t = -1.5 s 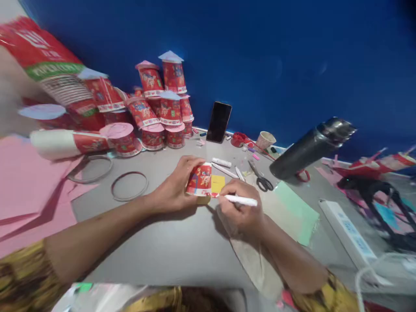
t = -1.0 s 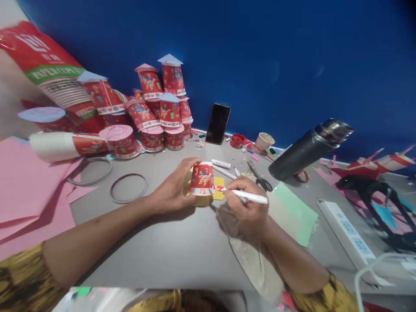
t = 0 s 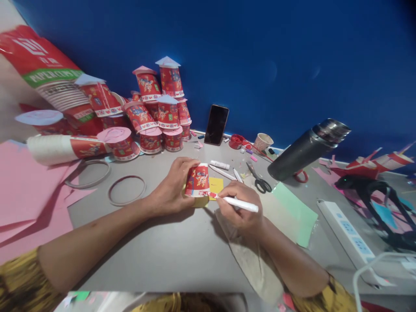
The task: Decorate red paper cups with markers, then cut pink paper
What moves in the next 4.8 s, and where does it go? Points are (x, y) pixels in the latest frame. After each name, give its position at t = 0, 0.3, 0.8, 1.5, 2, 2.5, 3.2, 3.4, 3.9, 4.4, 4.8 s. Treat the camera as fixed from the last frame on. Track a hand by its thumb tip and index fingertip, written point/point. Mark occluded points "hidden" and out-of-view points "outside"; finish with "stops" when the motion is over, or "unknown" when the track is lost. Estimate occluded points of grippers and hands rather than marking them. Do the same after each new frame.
white marker with red tip: (235, 202) (244, 190) (240, 196) (238, 198) (239, 197) (238, 199) (240, 199) (237, 201) (241, 198) (239, 201) (237, 201)
right hand: (219, 198)/(219, 203) (231, 186)/(229, 190) (226, 192)/(226, 198) (224, 194)/(222, 199) (225, 193)/(224, 198) (224, 194)/(223, 200) (226, 197)/(225, 200) (225, 198)/(222, 201) (228, 195)/(227, 199) (227, 199)/(224, 203) (226, 201)/(223, 203)

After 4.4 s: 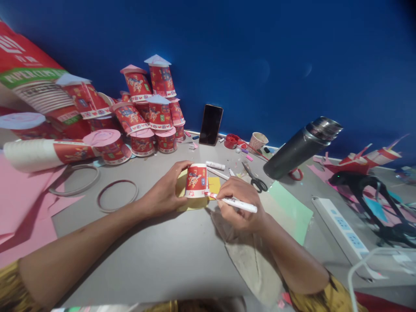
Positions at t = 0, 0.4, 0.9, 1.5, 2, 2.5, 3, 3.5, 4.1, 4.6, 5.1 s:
left hand: (186, 196)/(193, 165) (189, 196)/(194, 165) (187, 196)/(194, 166) (188, 195)/(194, 166) (188, 195)/(194, 165) (186, 195)/(194, 165) (187, 194)/(194, 166) (190, 194)/(195, 166) (196, 195)/(196, 166) stops

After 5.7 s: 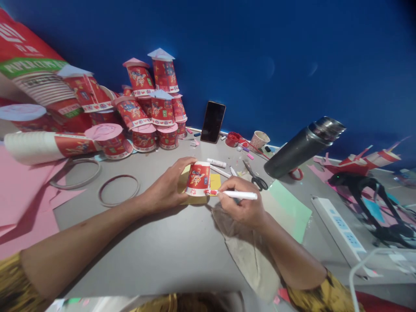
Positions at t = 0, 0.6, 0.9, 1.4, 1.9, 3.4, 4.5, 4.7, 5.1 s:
white marker with red tip: (234, 194) (232, 196) (239, 187) (227, 194) (218, 203) (230, 196) stops
right hand: (221, 194)/(220, 197) (221, 194)/(219, 199) (226, 183)/(222, 184) (215, 188)/(213, 189) (210, 193)/(205, 192) (215, 192)/(212, 195) stops

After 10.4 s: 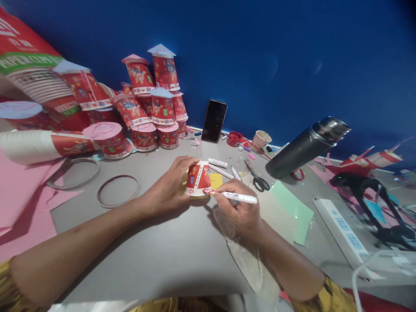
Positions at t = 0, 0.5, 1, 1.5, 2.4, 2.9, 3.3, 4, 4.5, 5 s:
white marker with red tip: (233, 196) (234, 195) (237, 192) (237, 192) (240, 191) (233, 190) (220, 204) (233, 206) (230, 205) (229, 207)
left hand: (203, 193)/(203, 165) (205, 193)/(203, 164) (203, 193)/(202, 164) (203, 193)/(203, 164) (204, 192)/(198, 160) (200, 193)/(194, 160) (203, 202)/(199, 161) (202, 195)/(201, 161) stops
right hand: (216, 191)/(215, 196) (218, 191)/(217, 198) (222, 188)/(220, 194) (221, 188)/(220, 193) (225, 186)/(224, 192) (217, 188)/(217, 186) (211, 196)/(205, 196) (216, 200)/(214, 204) (213, 201)/(210, 205) (212, 203)/(210, 206)

